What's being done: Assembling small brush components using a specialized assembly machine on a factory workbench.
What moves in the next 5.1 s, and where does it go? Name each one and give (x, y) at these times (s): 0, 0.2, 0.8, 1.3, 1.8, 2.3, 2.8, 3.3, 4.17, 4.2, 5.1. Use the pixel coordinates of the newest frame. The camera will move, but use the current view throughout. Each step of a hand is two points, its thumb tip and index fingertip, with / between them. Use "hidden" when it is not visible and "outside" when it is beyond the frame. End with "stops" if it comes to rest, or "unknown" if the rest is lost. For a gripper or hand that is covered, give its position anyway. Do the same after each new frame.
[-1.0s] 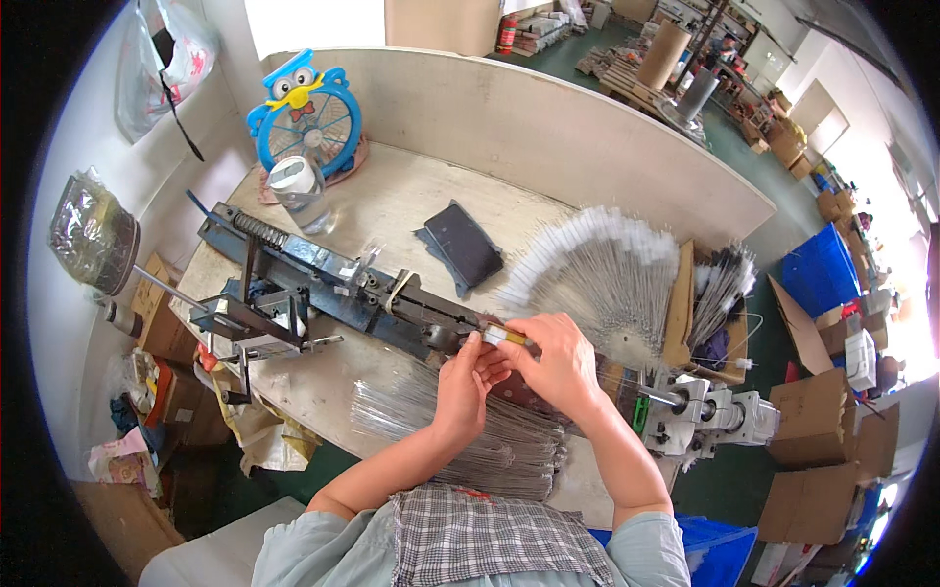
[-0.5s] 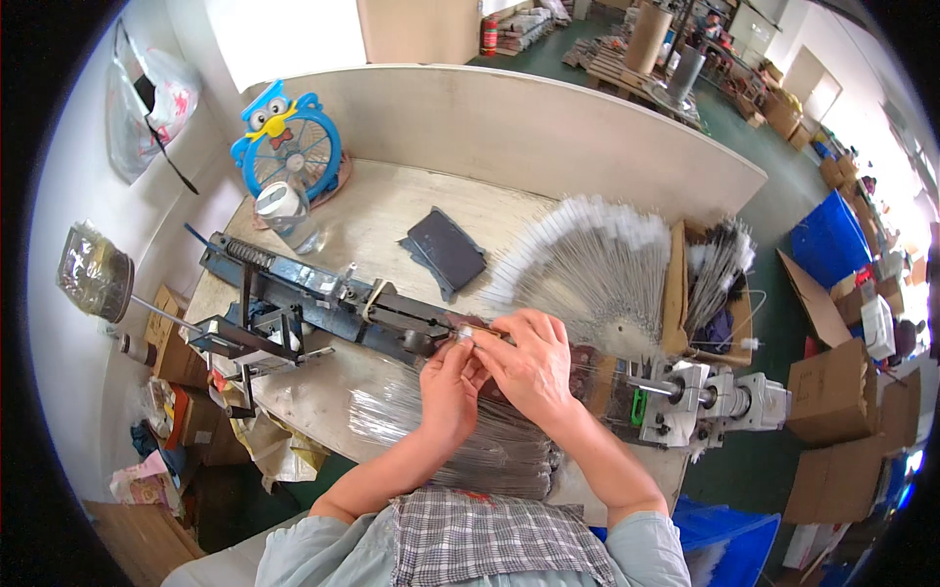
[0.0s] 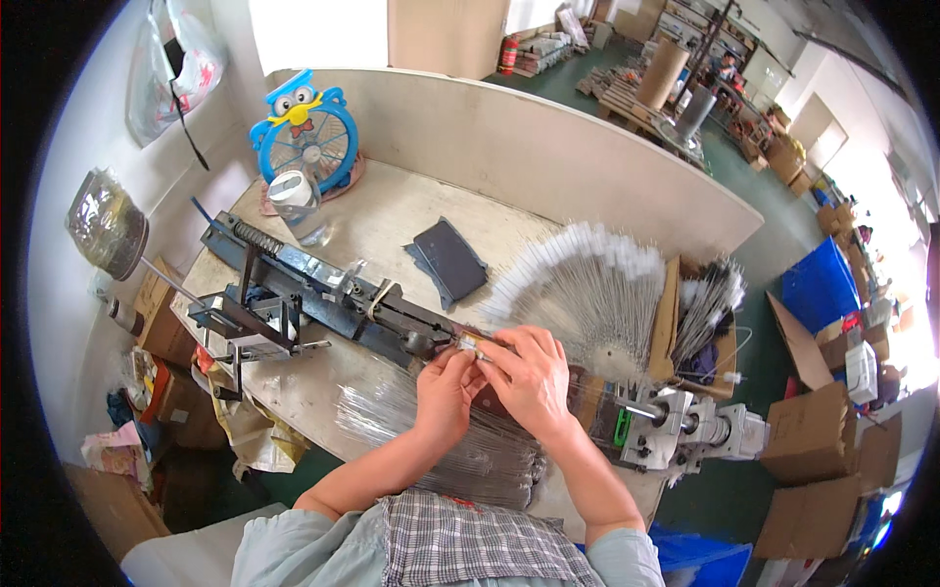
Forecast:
wire brush with white bristles: (468, 343) (473, 346) (475, 343) (475, 344) (478, 341) (487, 343) (497, 347) (497, 347) (603, 291) (607, 288) hidden
thin metal wire: hidden hidden hidden hidden hidden hidden hidden hidden (551, 401) (557, 402) (581, 384)
black bristle feeder crank: (229, 393) (229, 393) (229, 393) (229, 393) (229, 393) (229, 393) (228, 362) (233, 391) stops
left hand: (466, 351)/(468, 348) (466, 352)/(472, 346) (471, 351)/(473, 348) (460, 349)/(474, 349) (470, 351)/(477, 344) (435, 345)/(472, 344) (216, 364)/(227, 366) (311, 381)/(322, 376) (466, 409)/(481, 423) (500, 424)/(507, 433) (429, 394)/(433, 391)
right hand: (488, 365)/(485, 344) (487, 364)/(486, 342) (494, 365)/(498, 347) (485, 360)/(487, 334) (499, 364)/(503, 345) (516, 378)/(519, 364) (544, 446)/(546, 437) (563, 438)/(560, 433) (669, 400)/(665, 390) (673, 393)/(670, 383) (478, 356)/(483, 352)

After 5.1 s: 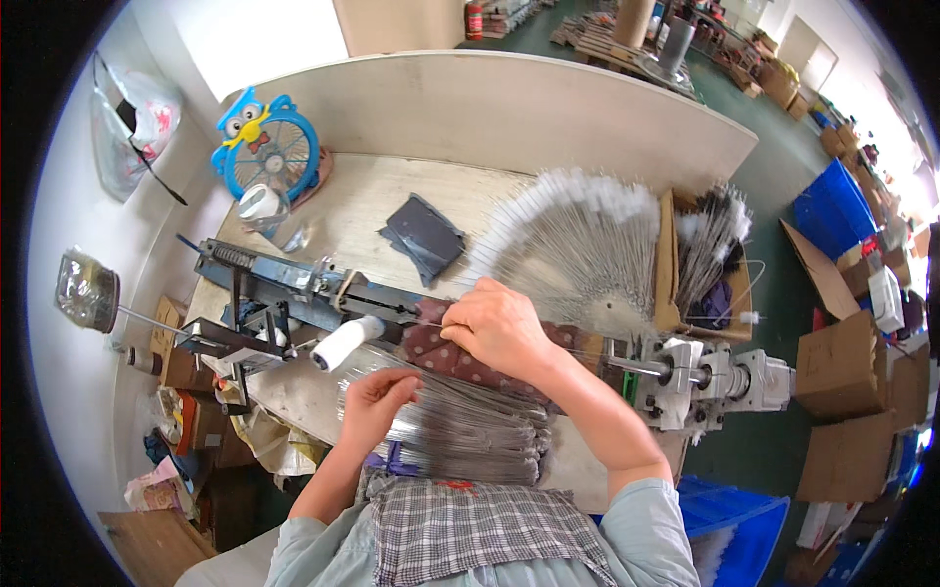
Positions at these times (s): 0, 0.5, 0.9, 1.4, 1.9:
yellow bristle clip: (455, 339) (455, 339) (455, 339) (459, 359) (453, 372)
white-wrapped machine lever: (344, 342) (423, 367) stops
thin metal wire: (566, 349) (544, 346) (508, 337) stops
left hand: (411, 381)/(416, 377) (433, 357)/(423, 378) (438, 354)/(440, 351) (333, 350)/(342, 351) (300, 357)/(307, 359)
right hand: (448, 336)/(454, 330) (434, 327)/(438, 322) (475, 385)/(466, 372) (460, 365)/(466, 356) (471, 376)/(467, 363)

